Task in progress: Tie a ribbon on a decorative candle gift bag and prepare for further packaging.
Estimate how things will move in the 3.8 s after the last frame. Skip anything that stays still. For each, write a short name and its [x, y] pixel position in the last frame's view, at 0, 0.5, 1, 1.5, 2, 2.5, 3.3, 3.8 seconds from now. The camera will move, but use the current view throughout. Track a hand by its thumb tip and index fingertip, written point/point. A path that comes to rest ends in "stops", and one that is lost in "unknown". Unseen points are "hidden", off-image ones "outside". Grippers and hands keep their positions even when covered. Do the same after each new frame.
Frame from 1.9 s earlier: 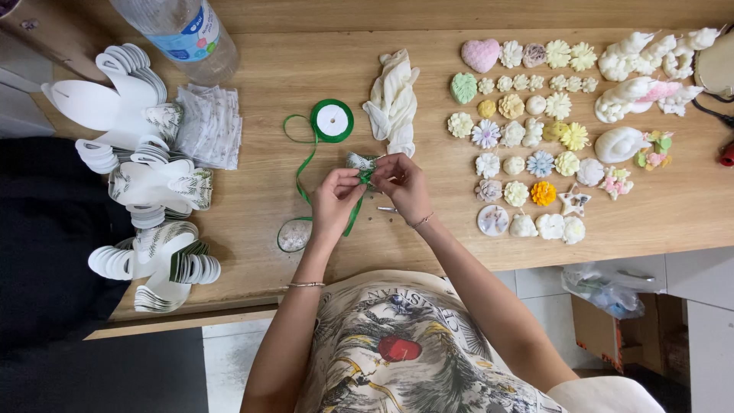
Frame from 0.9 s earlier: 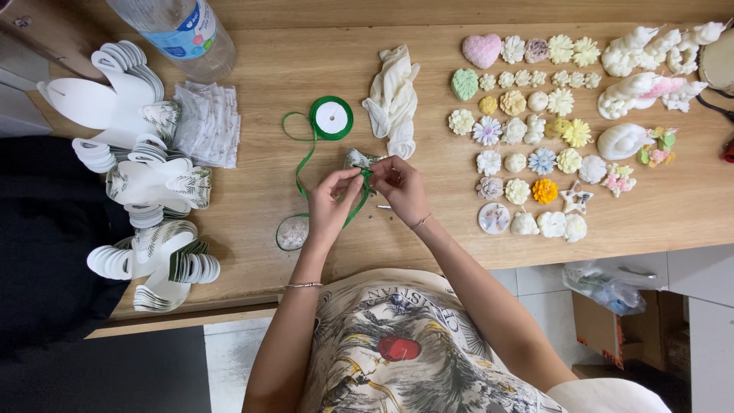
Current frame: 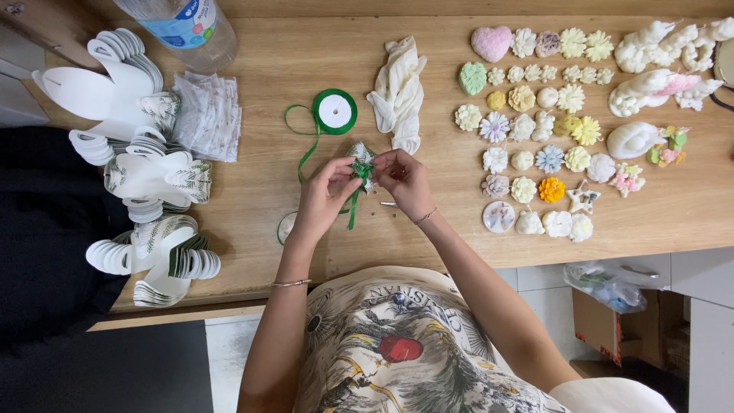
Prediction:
left hand: [360, 180]/[354, 159] [346, 171]/[347, 156] [364, 183]/[361, 165] [360, 178]/[356, 165] [362, 180]/[362, 164] [351, 177]/[348, 161] [352, 178]/[352, 160] [350, 172]/[352, 161]
right hand: [380, 178]/[376, 163] [373, 175]/[374, 163] [371, 176]/[373, 165] [373, 176]/[374, 164] [368, 181]/[370, 169] [377, 174]/[379, 160] [364, 180]/[371, 164] [378, 202]/[377, 199]

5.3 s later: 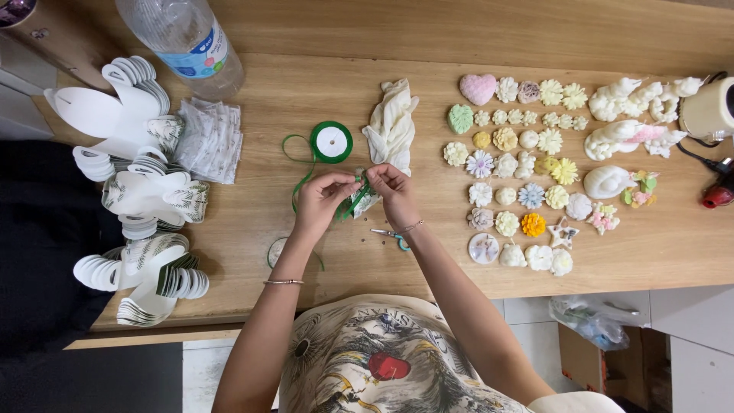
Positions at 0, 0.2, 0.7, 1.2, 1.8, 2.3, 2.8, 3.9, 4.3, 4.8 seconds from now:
leaf-patterned paper gift bag: [360, 195] [356, 190] [361, 202] [362, 204] [359, 196] [364, 197] [362, 197] [372, 191] [376, 187] [375, 183]
cut piece of green ribbon: [358, 188] [361, 179] [359, 192] [362, 191] [364, 183] [371, 186] [363, 185] [370, 188] stops
right hand: [371, 175]/[368, 174] [367, 179]/[363, 174] [362, 190]/[361, 183] [368, 188]/[373, 189] [364, 192]/[365, 176] [367, 191]/[369, 183] [380, 183]/[387, 170] [393, 193]/[392, 192] [401, 189]/[401, 188] [381, 197]/[406, 169]

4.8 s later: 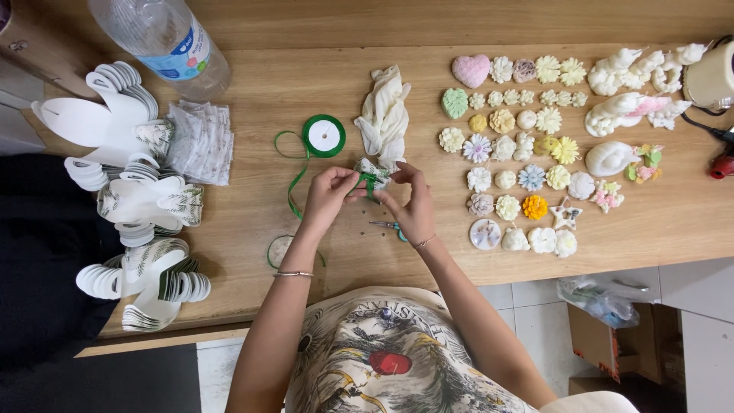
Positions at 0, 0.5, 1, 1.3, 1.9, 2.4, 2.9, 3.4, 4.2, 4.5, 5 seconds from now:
cut piece of green ribbon: [368, 180] [363, 179] [357, 176] [359, 171] [360, 171] [357, 174] [359, 172] [360, 171] [359, 166] [357, 171] [362, 174]
left hand: [354, 173]/[358, 175] [366, 189]/[351, 157] [371, 174]/[371, 168] [345, 156]/[310, 116] [362, 173]/[351, 174] [357, 177]/[347, 176] [355, 175]/[349, 171] [358, 177]/[352, 170] [363, 171]/[344, 149] [362, 178]/[350, 157] [361, 179]/[353, 168]
right hand: [376, 194]/[400, 164] [375, 194]/[386, 171] [371, 183]/[374, 172] [390, 171]/[389, 164] [385, 172]/[376, 160] [377, 175]/[375, 166] [377, 173]/[376, 166] [377, 165]/[374, 149] [374, 161]/[380, 155] [358, 173]/[361, 169] [365, 167]/[362, 163]

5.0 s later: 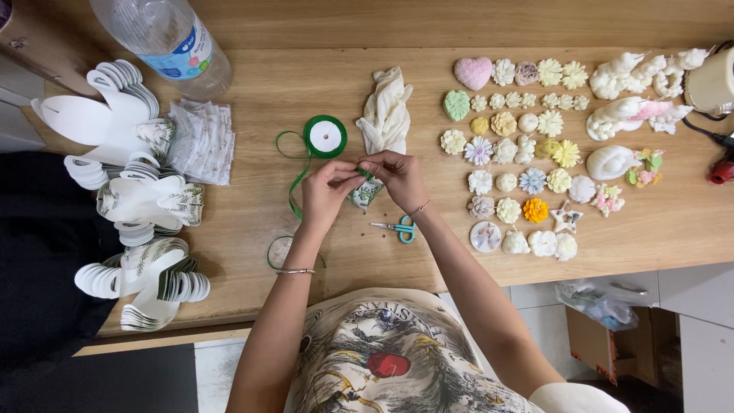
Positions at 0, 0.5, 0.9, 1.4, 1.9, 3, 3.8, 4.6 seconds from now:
leaf-patterned paper gift bag: [366, 190] [363, 190] [363, 193] [360, 193] [360, 190] [360, 193] [358, 188] [352, 183]
right hand: [366, 166]/[363, 162] [372, 172]/[364, 146] [370, 176]/[360, 145] [360, 184]/[360, 146] [364, 177]/[370, 170] [365, 179]/[362, 173] [366, 165]/[361, 168] [364, 170]/[362, 169]

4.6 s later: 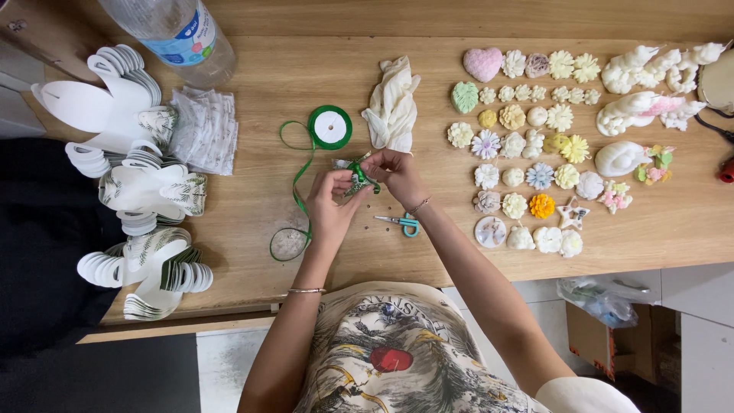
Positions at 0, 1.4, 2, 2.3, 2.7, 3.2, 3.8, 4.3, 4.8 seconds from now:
leaf-patterned paper gift bag: [353, 180] [354, 172] [349, 179] [349, 193] [359, 214] [341, 212] [337, 243] [362, 283] [376, 248]
cut piece of green ribbon: [358, 173] [345, 168] [347, 164] [347, 166] [356, 188] [340, 194] [332, 217] [374, 247] [380, 216]
left hand: [369, 187]/[350, 173] [331, 176]/[312, 159] [366, 194]/[309, 144] [374, 203]/[311, 145] [384, 227]/[324, 157] [371, 226]/[300, 165] [343, 278]/[299, 172] [357, 310]/[368, 220] [375, 269]/[379, 211]
right hand: [366, 167]/[364, 165] [378, 157]/[379, 160] [361, 184]/[373, 168] [384, 185]/[383, 173] [405, 196]/[406, 188] [392, 196]/[394, 186] [375, 211]/[370, 215] [379, 201]/[385, 203] [399, 226]/[396, 203]

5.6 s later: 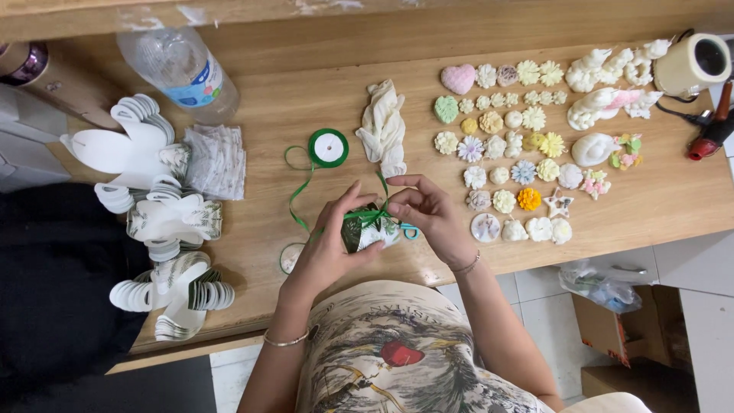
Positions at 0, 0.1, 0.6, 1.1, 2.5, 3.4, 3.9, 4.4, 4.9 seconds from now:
leaf-patterned paper gift bag: [369, 228] [363, 223] [352, 227] [342, 221] [346, 218] [345, 216] [349, 217] [344, 181] [359, 162]
cut piece of green ribbon: [376, 213] [369, 213] [358, 227] [353, 219] [347, 221] [344, 217] [347, 211] [356, 165] [365, 147]
left hand: [382, 248]/[358, 180] [375, 241]/[349, 186] [369, 246]/[341, 196] [338, 248]/[318, 245] [333, 221]/[334, 217] [326, 210]/[317, 198] [342, 217]/[335, 215] [347, 164]/[346, 156] [364, 160]/[353, 157]
right hand: [393, 208]/[389, 184] [384, 208]/[381, 186] [367, 224]/[366, 206] [363, 218]/[362, 202] [363, 221]/[364, 205] [373, 229]/[376, 201] [408, 236]/[404, 228] [371, 176]/[368, 165] [373, 164]/[379, 164]

